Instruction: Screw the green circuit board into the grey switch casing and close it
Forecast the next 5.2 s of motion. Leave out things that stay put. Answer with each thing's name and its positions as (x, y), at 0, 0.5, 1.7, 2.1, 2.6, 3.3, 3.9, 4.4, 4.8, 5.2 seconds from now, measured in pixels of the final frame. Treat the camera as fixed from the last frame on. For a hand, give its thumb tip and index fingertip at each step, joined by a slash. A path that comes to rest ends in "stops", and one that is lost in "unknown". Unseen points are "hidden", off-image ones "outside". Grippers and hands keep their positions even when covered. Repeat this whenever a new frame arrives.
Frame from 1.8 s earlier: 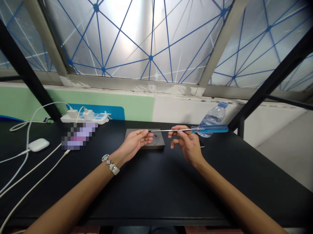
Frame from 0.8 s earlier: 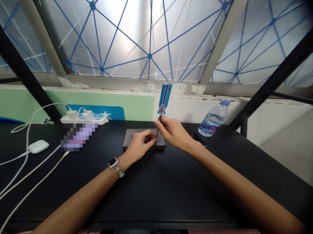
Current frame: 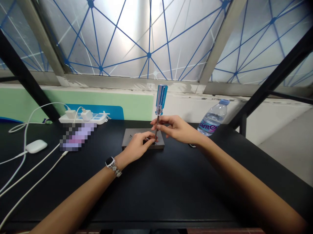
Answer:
left hand: (156, 139)/(157, 142) (161, 138)/(155, 136) (159, 137)/(156, 138) (159, 137)/(163, 135) (159, 137)/(155, 137) (160, 138)/(159, 134) (158, 137)/(161, 138) (161, 138)/(157, 135) (158, 137)/(161, 136) (160, 137)/(160, 134)
right hand: (156, 127)/(151, 126) (154, 126)/(158, 128) (151, 125)/(159, 127) (156, 127)/(153, 126) (151, 125)/(160, 127) (154, 124)/(156, 125) (153, 128)/(150, 123) (151, 126)/(160, 126) (151, 126)/(154, 126) (155, 127)/(156, 129)

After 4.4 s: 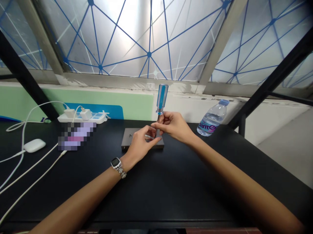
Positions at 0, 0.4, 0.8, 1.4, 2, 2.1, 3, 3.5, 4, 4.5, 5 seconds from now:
blue-handled screwdriver: (160, 112) (160, 111) (160, 112) (159, 111) (156, 111) (157, 112) (159, 112) (172, 106) (189, 121) (175, 138) (173, 137)
grey switch casing base with green circuit board: (143, 138) (143, 138) (143, 138) (143, 138) (143, 138) (143, 138) (143, 138) (144, 138) (144, 138) (141, 143) (138, 151)
left hand: (161, 138)/(156, 135) (158, 137)/(161, 136) (160, 137)/(160, 134) (158, 136)/(161, 138) (158, 137)/(159, 137) (158, 137)/(161, 137) (152, 139)/(156, 138) (148, 147)/(156, 145) (149, 148)/(157, 137) (149, 145)/(141, 133) (149, 135)/(153, 135)
right hand: (152, 126)/(160, 126) (151, 126)/(154, 126) (155, 127)/(156, 129) (155, 128)/(152, 126) (154, 128)/(151, 125) (155, 128)/(155, 128) (153, 127)/(159, 129) (159, 115)/(164, 119) (180, 121)/(180, 127) (171, 131)/(172, 137) (169, 130)/(169, 136)

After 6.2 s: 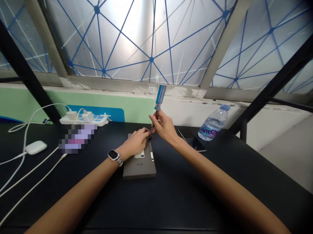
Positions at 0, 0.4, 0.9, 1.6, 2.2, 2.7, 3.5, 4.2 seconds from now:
right hand: (150, 116)/(153, 120) (149, 118)/(152, 121) (149, 121)/(152, 124) (148, 123)/(153, 125) (147, 124)/(153, 124) (146, 122)/(153, 120) (147, 122)/(151, 125) (148, 123)/(149, 125)

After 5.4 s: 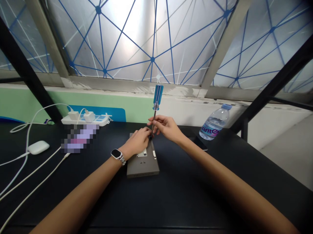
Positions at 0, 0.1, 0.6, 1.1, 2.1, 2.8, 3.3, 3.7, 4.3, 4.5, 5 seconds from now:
blue-handled screwdriver: (156, 110) (156, 110) (156, 110) (158, 109) (182, 127) (185, 127) (185, 129) (182, 129) (181, 129) (177, 128) (174, 146)
grey switch casing base with green circuit board: (143, 155) (142, 155) (143, 155) (143, 155) (143, 155) (143, 155) (143, 155) (143, 155) (143, 155) (143, 154) (151, 153)
left hand: (147, 137)/(152, 138) (147, 136)/(153, 138) (147, 136)/(152, 138) (147, 136)/(152, 139) (150, 142)/(151, 143) (150, 143)/(151, 141) (148, 138)/(148, 139) (114, 138)/(116, 139) (120, 141)/(120, 142) (135, 145)/(132, 140) (143, 143)/(140, 138)
right hand: (150, 122)/(150, 121) (149, 123)/(152, 122) (149, 124)/(151, 122) (153, 120)/(152, 121) (170, 130)/(174, 130) (171, 130)/(176, 130) (173, 130)/(178, 130) (170, 132)/(175, 131) (170, 131)/(174, 131) (169, 128)/(171, 129) (172, 144)/(173, 144)

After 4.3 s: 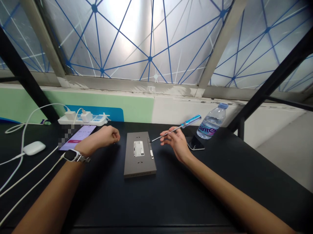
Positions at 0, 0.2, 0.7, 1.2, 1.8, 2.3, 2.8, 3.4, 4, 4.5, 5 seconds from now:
blue-handled screwdriver: (178, 128) (174, 127) (172, 145) (171, 150) (171, 150) (171, 150) (171, 150) (171, 150) (171, 150) (171, 147) (161, 117)
grey switch casing base with green circuit board: (140, 153) (140, 153) (148, 152) (149, 152) (149, 135) (137, 147) (142, 148) (151, 154) (150, 156) (150, 157) (149, 159)
grey switch cover: hidden hidden hidden hidden (149, 123) (152, 146) (161, 143) (147, 115) (141, 126) (144, 126) (144, 126)
left hand: (118, 141)/(118, 141) (133, 144)/(130, 140) (141, 143)/(138, 137) (140, 137)/(135, 146) (131, 122)/(133, 131) (145, 135)/(147, 131) (145, 131)/(145, 130) (143, 142)/(137, 130) (142, 144)/(138, 132) (143, 137)/(142, 133) (149, 135)/(153, 135)
right hand: (167, 130)/(172, 130) (166, 128)/(168, 128) (169, 143)/(170, 144) (155, 146)/(159, 149) (161, 142)/(160, 131) (162, 140)/(163, 129) (165, 132)/(163, 132) (154, 123)/(146, 118) (147, 127)/(143, 123) (162, 143)/(169, 143) (156, 111)/(160, 109)

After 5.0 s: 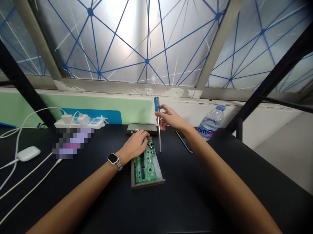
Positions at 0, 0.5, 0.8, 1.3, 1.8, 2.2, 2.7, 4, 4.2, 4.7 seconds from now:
blue-handled screwdriver: (158, 121) (151, 115) (149, 115) stops
grey switch casing base with green circuit board: (146, 163) (144, 169) stops
left hand: (147, 137)/(151, 138) (146, 137)/(148, 139) (147, 139)/(148, 140) (148, 138)/(149, 138) (149, 138)/(148, 141) (149, 137)/(149, 140) (149, 137)/(149, 140) (150, 133)/(153, 132) (150, 133)/(154, 130) (150, 134)/(153, 132)
right hand: (154, 114)/(157, 112) (148, 112)/(150, 107) (146, 114)/(149, 108) (147, 115)/(148, 113) (142, 115)/(153, 116) (143, 114)/(152, 119) (143, 115)/(147, 118) (142, 114)/(150, 118) (143, 115)/(147, 117) (143, 124)/(149, 122)

